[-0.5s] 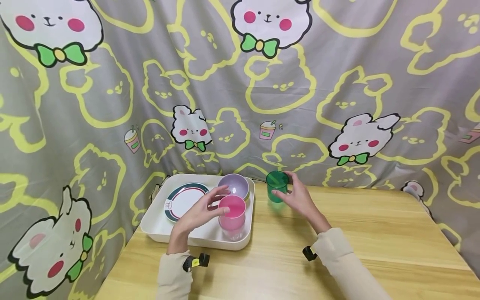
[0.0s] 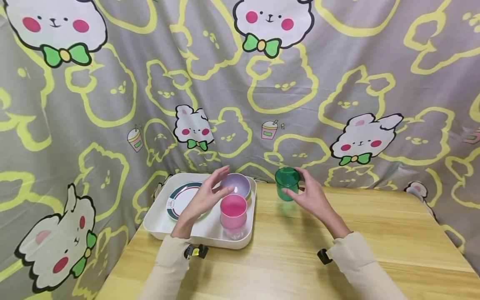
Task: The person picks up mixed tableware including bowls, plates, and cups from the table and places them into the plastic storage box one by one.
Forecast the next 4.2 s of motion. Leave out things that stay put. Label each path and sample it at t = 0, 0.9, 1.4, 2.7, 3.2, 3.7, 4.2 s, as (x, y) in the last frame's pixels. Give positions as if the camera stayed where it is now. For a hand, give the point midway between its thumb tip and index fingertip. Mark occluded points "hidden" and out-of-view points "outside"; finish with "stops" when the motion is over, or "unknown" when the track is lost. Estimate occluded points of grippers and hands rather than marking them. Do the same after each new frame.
green translucent cup: (287, 184) (291, 185) (291, 184) (284, 191) (266, 191) (234, 191) (231, 197)
left hand: (231, 179) (242, 171) (254, 169) (282, 184) (262, 183) (229, 183) (227, 191)
right hand: (290, 180) (295, 179) (295, 179) (290, 187) (289, 186) (311, 197) (325, 205)

